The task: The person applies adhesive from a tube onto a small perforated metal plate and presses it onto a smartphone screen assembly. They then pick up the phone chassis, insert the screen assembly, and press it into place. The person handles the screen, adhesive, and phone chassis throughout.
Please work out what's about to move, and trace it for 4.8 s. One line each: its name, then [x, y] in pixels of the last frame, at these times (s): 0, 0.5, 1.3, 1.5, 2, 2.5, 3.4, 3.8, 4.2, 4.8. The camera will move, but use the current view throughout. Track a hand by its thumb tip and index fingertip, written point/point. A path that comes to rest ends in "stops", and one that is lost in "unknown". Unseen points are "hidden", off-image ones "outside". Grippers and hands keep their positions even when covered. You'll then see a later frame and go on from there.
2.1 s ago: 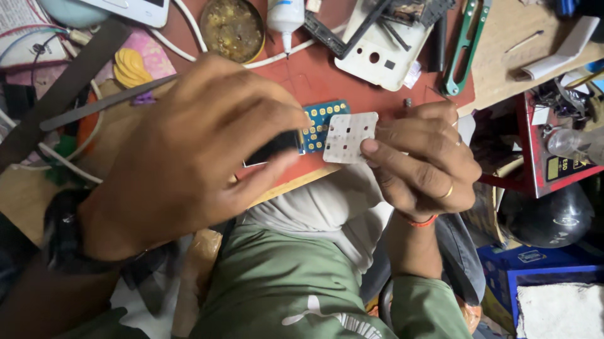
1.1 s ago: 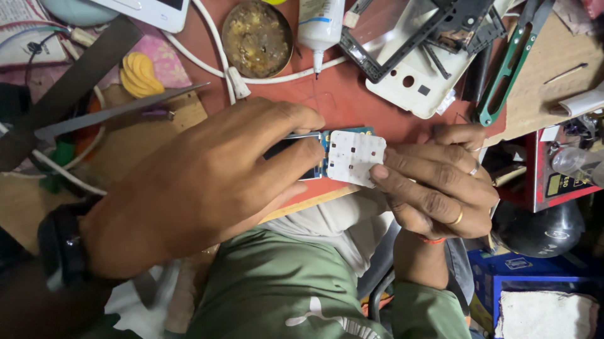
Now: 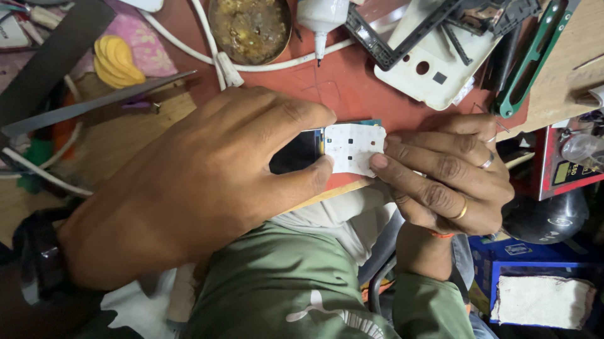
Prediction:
white perforated keypad sheet: [355, 150] [354, 151] [352, 150] [350, 145] [348, 146] [349, 146] [351, 139] [353, 136] [351, 135] [357, 131]
blue phone circuit board with screen: [321, 150] [319, 152] [318, 150] [318, 148] [320, 148] [323, 149] [321, 138] [323, 136] stops
left hand: [297, 196]/[321, 169] [307, 196]/[322, 169] [298, 196]/[313, 167] [294, 198]/[316, 167] [293, 193]/[322, 164] [296, 184]/[336, 138] [308, 179]/[330, 131] [322, 180]/[337, 129] [318, 169]/[342, 133] [329, 170]/[351, 129]
right hand: [385, 182]/[381, 158] [385, 186]/[380, 161] [387, 197]/[387, 169] [386, 189]/[394, 158] [358, 194]/[358, 184] [348, 178]/[349, 175] [352, 190]/[355, 158] [361, 183]/[358, 151] [349, 182]/[359, 147] [364, 189]/[365, 184]

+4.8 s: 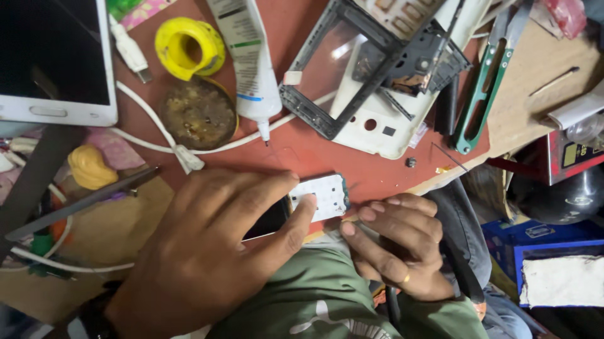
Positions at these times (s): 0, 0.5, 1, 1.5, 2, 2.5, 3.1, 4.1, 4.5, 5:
white perforated keypad sheet: [318, 198] [320, 200] [318, 200] [320, 199] [321, 199] [319, 200] [319, 199] [318, 208] [315, 211] [315, 213]
blue phone circuit board with screen: [289, 206] [290, 209] [289, 209] [294, 208] [294, 209] [294, 208] [293, 209] [288, 221] [284, 226] [285, 233]
left hand: [298, 235]/[309, 203] [295, 242]/[310, 205] [297, 238]/[307, 207] [306, 246]/[319, 214] [302, 244]/[319, 211] [300, 247]/[316, 215] [296, 256]/[319, 215] [297, 253]/[300, 209] [283, 262]/[290, 221] [283, 256]/[289, 222]
right hand: [347, 228]/[343, 229] [345, 234]/[345, 228] [352, 235]/[348, 225] [349, 237]/[343, 230] [344, 230]/[333, 230] [341, 242]/[332, 232] [343, 254]/[338, 221] [331, 225]/[327, 224] [308, 231]/[304, 216] [308, 229]/[300, 228]

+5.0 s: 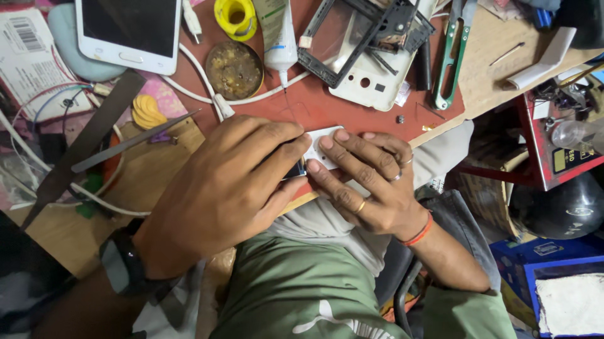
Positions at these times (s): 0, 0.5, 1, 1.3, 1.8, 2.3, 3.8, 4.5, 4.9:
white perforated keypad sheet: [324, 148] [339, 176] [332, 186] [343, 185] hidden hidden hidden hidden hidden
blue phone circuit board with screen: [299, 156] [314, 179] [306, 191] [311, 192] [312, 194] [319, 193] [327, 218] [329, 204] [324, 200]
small SIM card: [305, 41] [305, 41] [329, 87] [344, 117] [374, 173] hidden hidden hidden hidden
left hand: [297, 181]/[303, 142] [310, 204]/[316, 162] [308, 207]/[315, 163] [305, 221]/[317, 186] [266, 215]/[307, 163] [278, 215]/[316, 157] [288, 233]/[314, 180] [291, 235]/[315, 168] [298, 238]/[314, 183]
right hand: [317, 177]/[311, 164] [380, 177]/[410, 133] [312, 63]/[326, 48] [309, 56]/[327, 39] [389, 194]/[404, 196] [366, 214]/[382, 212] [313, 239]/[370, 233] [316, 229]/[348, 223] [321, 232]/[340, 222]

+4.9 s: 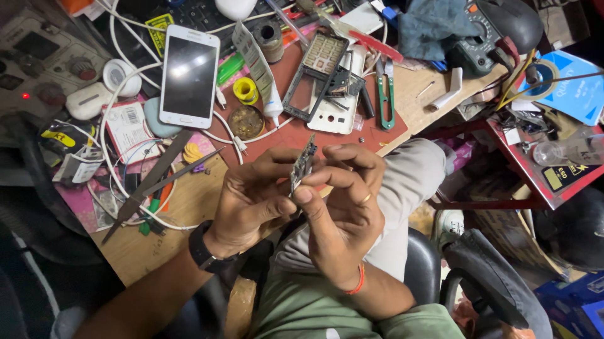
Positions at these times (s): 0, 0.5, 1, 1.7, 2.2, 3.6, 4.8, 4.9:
white perforated keypad sheet: hidden hidden hidden hidden hidden [340, 144] [442, 166] [427, 163]
blue phone circuit board with screen: [301, 172] [301, 178] [302, 182] [306, 185] [306, 185] [327, 159] [427, 190] [413, 188]
black phone front housing with keypad: [314, 75] [314, 75] [314, 75] [314, 75] [314, 75] [314, 75] [326, 167] [326, 196]
left hand: [289, 205]/[297, 169] [285, 215]/[298, 180] [293, 219]/[305, 184] [289, 220]/[301, 189] [285, 219]/[300, 181] [337, 188]/[329, 149] [342, 141]/[332, 104] [317, 159]/[332, 119]
right hand: [299, 189]/[309, 179] [297, 199]/[326, 178] [298, 203]/[324, 174] [302, 199]/[327, 183] [305, 190]/[305, 190] [319, 200]/[334, 165] [427, 228]/[430, 179] [417, 224]/[422, 180]

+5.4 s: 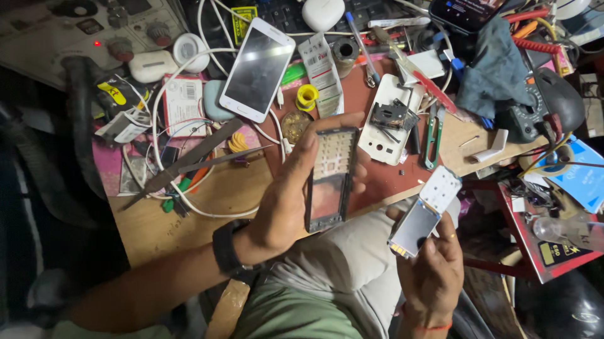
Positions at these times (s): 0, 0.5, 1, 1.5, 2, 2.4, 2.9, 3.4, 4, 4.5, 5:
white perforated keypad sheet: [440, 188] [419, 171] hidden hidden hidden hidden hidden hidden hidden hidden hidden
blue phone circuit board with screen: [425, 212] [404, 195] [331, 173] [332, 172] [326, 167] [334, 180] [337, 184] [356, 204] [343, 184] [339, 164] [342, 167]
black phone front housing with keypad: [331, 179] [324, 175] [323, 171] [331, 172] [325, 167] [334, 180] [337, 184] [355, 204] [343, 184] [338, 164] [342, 167]
small black plastic speaker cover: [387, 114] [387, 114] [387, 114] [387, 114] [387, 114] [387, 114] [387, 114] [387, 114] [383, 120] [372, 192] [339, 205]
left hand: [309, 135]/[357, 119] [302, 143]/[344, 122] [294, 141]/[329, 119] [295, 145]/[333, 117] [330, 162]/[336, 120] [339, 172]/[350, 133] [344, 174]/[354, 152] [360, 202]/[365, 190] [353, 182]/[360, 170] [323, 144]/[349, 138] [343, 171]/[354, 145]
right hand: [430, 245]/[429, 203] [409, 240]/[399, 193] [330, 218]/[356, 180] [325, 212]/[355, 173] [318, 211]/[345, 172] [341, 221]/[358, 192] [341, 220]/[353, 202] [383, 197]/[388, 180] [397, 143]/[415, 112] [380, 205]/[394, 168] [349, 222]/[356, 191]

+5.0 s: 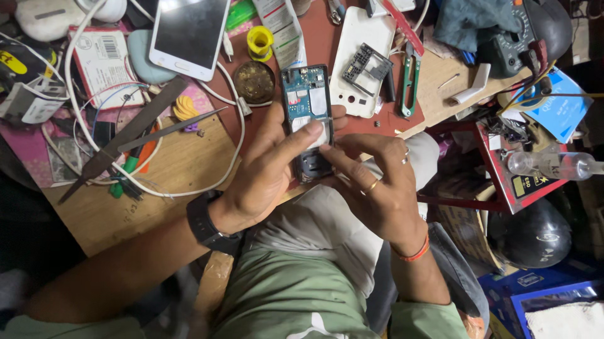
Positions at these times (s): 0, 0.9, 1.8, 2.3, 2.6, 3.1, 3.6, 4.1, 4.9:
blue phone circuit board with screen: [310, 122] [331, 132] [351, 162] [363, 177] [366, 178] [309, 110] [335, 157] [336, 162] [329, 157]
black phone front housing with keypad: [310, 122] [331, 132] [351, 162] [363, 177] [366, 178] [309, 110] [335, 157] [338, 162] [329, 157]
small black plastic speaker cover: [314, 164] [328, 176] [336, 198] [342, 208] [345, 211] [306, 155] [306, 193] [301, 182] hidden
black plastic inner frame cover: [366, 71] [366, 71] [366, 71] [366, 71] [366, 71] [374, 65] [400, 121] [365, 145] [351, 143]
left hand: [310, 127]/[321, 96] [328, 191]/[338, 105] [339, 207]/[362, 152] [347, 212]/[364, 183] [350, 212]/[371, 174] [308, 128]/[320, 96] [331, 164]/[350, 143] [341, 178]/[355, 151] [334, 156]/[336, 150]
right hand: [325, 182]/[327, 149] [344, 182]/[359, 153] [349, 197]/[360, 193] [389, 175]/[401, 156] [389, 177]/[396, 157] [364, 89]/[390, 29] [402, 162]/[407, 100] [380, 176]/[370, 116] [366, 156]/[372, 115]

